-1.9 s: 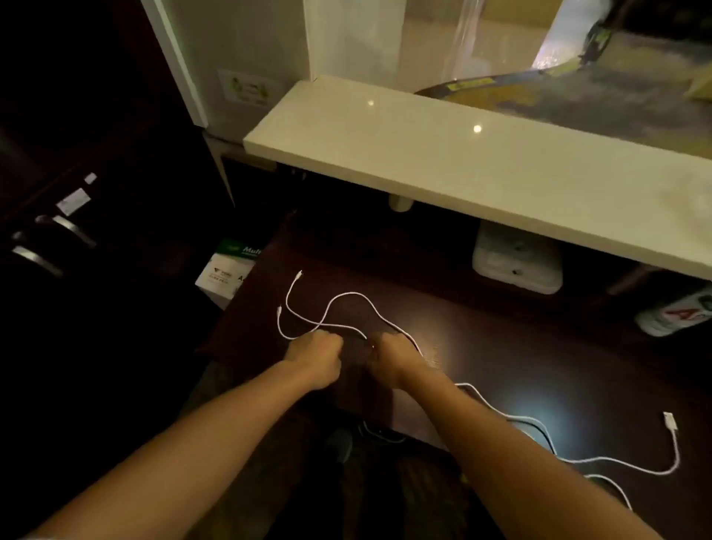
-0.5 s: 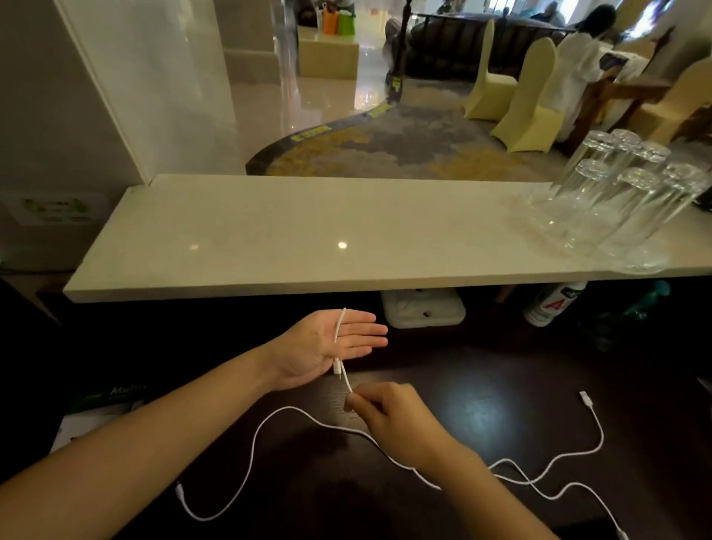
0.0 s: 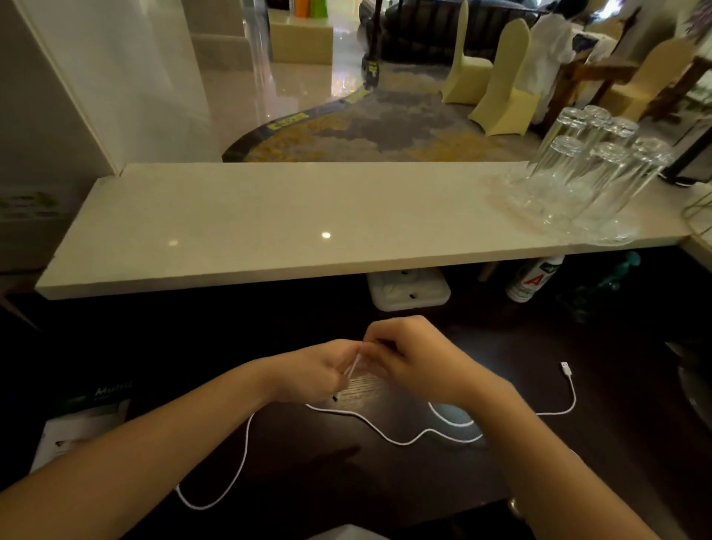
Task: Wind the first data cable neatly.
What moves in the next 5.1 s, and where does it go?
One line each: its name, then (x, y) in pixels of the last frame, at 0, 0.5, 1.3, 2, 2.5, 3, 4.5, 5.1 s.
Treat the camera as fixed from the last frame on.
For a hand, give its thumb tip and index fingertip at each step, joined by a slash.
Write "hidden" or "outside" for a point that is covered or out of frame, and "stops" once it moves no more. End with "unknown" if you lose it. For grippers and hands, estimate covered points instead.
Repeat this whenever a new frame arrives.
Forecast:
white data cable: (354, 367) (358, 355) (352, 356) (364, 347) (355, 348) (377, 367) (365, 342) (347, 342)
left hand: (341, 385)/(386, 374) (355, 395)/(406, 361) (353, 379)/(377, 328) (358, 394)/(404, 334) (362, 379)/(379, 328) (366, 416)/(418, 361) (359, 387)/(415, 334) (364, 326)/(391, 335)
right hand: (363, 344)/(371, 361) (372, 336)/(375, 355) (352, 391)/(367, 415) (366, 371)/(372, 386) (353, 398)/(361, 419) (380, 314)/(385, 318) (367, 370)/(368, 377) (357, 396)/(361, 423)

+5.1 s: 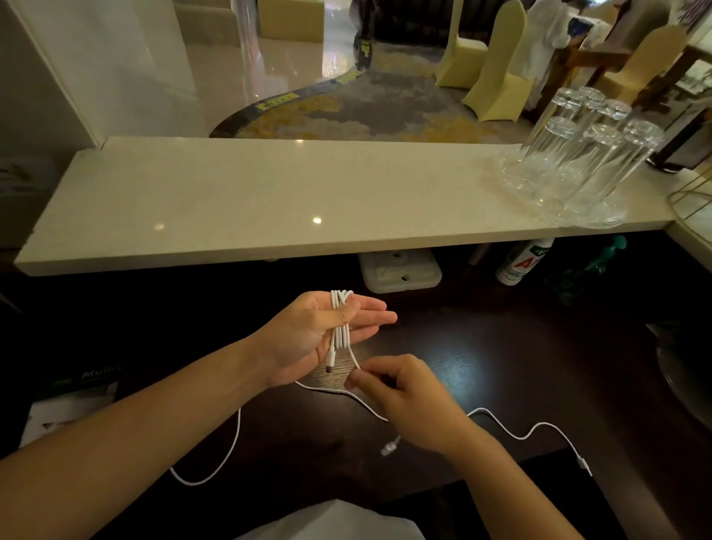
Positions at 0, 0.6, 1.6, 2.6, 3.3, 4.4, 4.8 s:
white data cable: (340, 321) (363, 348) (355, 323) (374, 344) (380, 323) (378, 326) (361, 334)
left hand: (358, 302)/(384, 311) (361, 273)/(413, 351) (379, 279)/(350, 338) (381, 299)/(372, 336) (373, 291)/(368, 323) (372, 293)/(366, 327) (366, 298)/(355, 334)
right hand: (351, 371)/(355, 397) (371, 296)/(379, 307) (371, 322)/(356, 325) (387, 320)/(373, 337) (385, 319)/(378, 305) (404, 307)/(397, 303) (406, 318)/(389, 324)

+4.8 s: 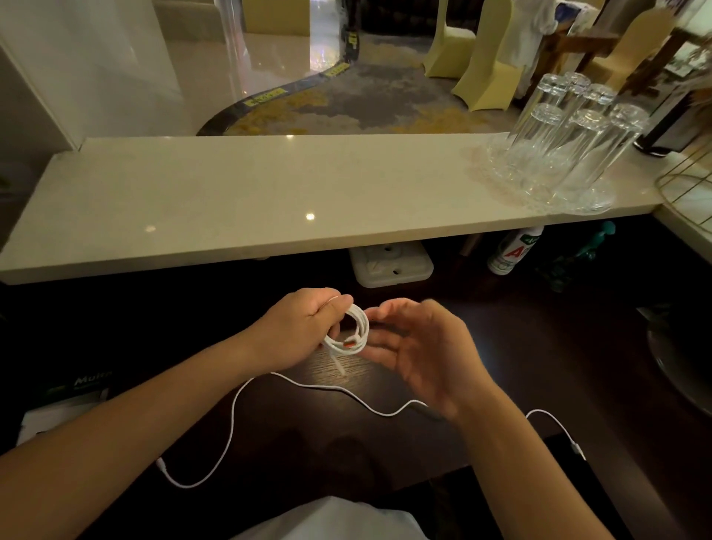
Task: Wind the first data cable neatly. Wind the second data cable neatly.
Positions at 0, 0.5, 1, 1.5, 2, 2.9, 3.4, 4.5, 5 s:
white data cable: (347, 331) (357, 339) (337, 376) (347, 338) (327, 331) (314, 335) (331, 342) stops
white data cable: (378, 413) (378, 413) (378, 413) (378, 413) (378, 413) (327, 391) (297, 347) (332, 395) (306, 380)
left hand: (351, 293)/(340, 330) (371, 305)/(365, 343) (348, 335)/(349, 346) (335, 318)/(348, 311) (318, 325)/(324, 317) (245, 388)/(243, 383) (261, 351)/(253, 375) (309, 426)/(360, 419) (303, 396)/(339, 359)
right hand: (391, 312)/(374, 319) (360, 350)/(344, 333) (350, 343)/(346, 364) (363, 314)/(359, 335) (341, 329)/(323, 333) (317, 340)/(313, 333) (326, 334)/(325, 347) (338, 372)/(338, 380) (314, 423)/(310, 436)

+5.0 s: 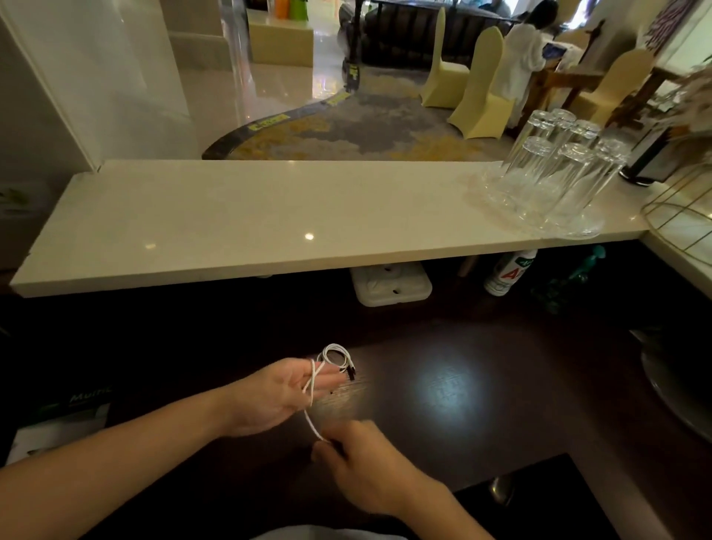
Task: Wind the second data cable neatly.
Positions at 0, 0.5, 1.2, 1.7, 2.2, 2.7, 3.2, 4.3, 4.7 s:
white data cable: (310, 395) (329, 419) (333, 422) (322, 367) (332, 415) (318, 356) (339, 381) (334, 353) (320, 361)
left hand: (308, 411)/(343, 374) (322, 445)/(371, 432) (314, 446)/(363, 431) (314, 390)/(358, 352) (315, 444)/(374, 434) (324, 328)/(357, 346) (342, 312)/(385, 384) (351, 305)/(334, 343) (341, 318)/(328, 338)
right hand: (318, 438)/(314, 451) (343, 388)/(342, 401) (347, 381)/(364, 389) (321, 404)/(309, 439) (361, 332)/(367, 342) (325, 403)/(330, 432) (348, 337)/(360, 347) (346, 331)/(326, 359) (331, 337)/(319, 366)

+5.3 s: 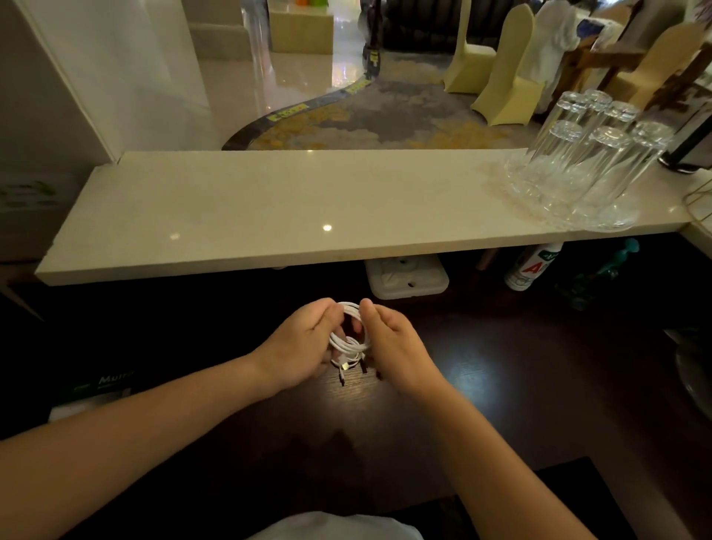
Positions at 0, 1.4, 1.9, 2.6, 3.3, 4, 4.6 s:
white data cable: (348, 328) (353, 340) (344, 331) (354, 344) (356, 379) (323, 377) (304, 371)
left hand: (340, 302)/(345, 331) (345, 323)/(344, 343) (336, 330)/(333, 335) (362, 324)/(365, 337) (353, 355)/(355, 379) (310, 366)/(321, 378) (280, 367)/(274, 361)
right hand: (360, 299)/(355, 334) (359, 336)/(335, 330) (332, 361)/(329, 326) (372, 345)/(368, 339) (359, 373)/(347, 379) (330, 382)/(318, 376) (327, 390)/(330, 358)

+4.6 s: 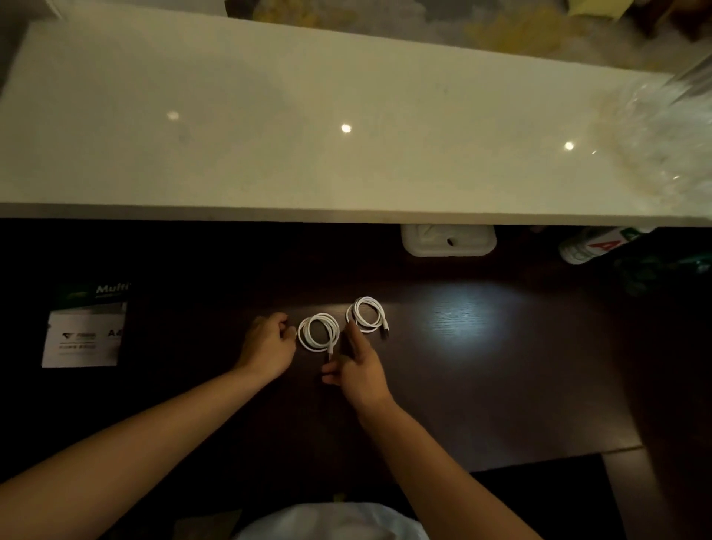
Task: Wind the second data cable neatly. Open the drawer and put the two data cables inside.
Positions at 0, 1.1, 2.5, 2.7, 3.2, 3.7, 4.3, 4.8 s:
white data cable: (367, 315) (367, 315) (367, 315) (367, 315) (367, 315) (367, 315) (378, 324) (362, 322)
dark wooden drawer: hidden (367, 452) (357, 486) (380, 480) stops
left hand: (291, 326)/(283, 315) outside outside outside outside (368, 356)/(360, 365) (379, 329)/(375, 335) (350, 322)/(357, 328)
right hand: (342, 362)/(347, 322) outside outside outside outside (395, 331)/(392, 329) (385, 318)/(384, 312) (360, 327)/(351, 323)

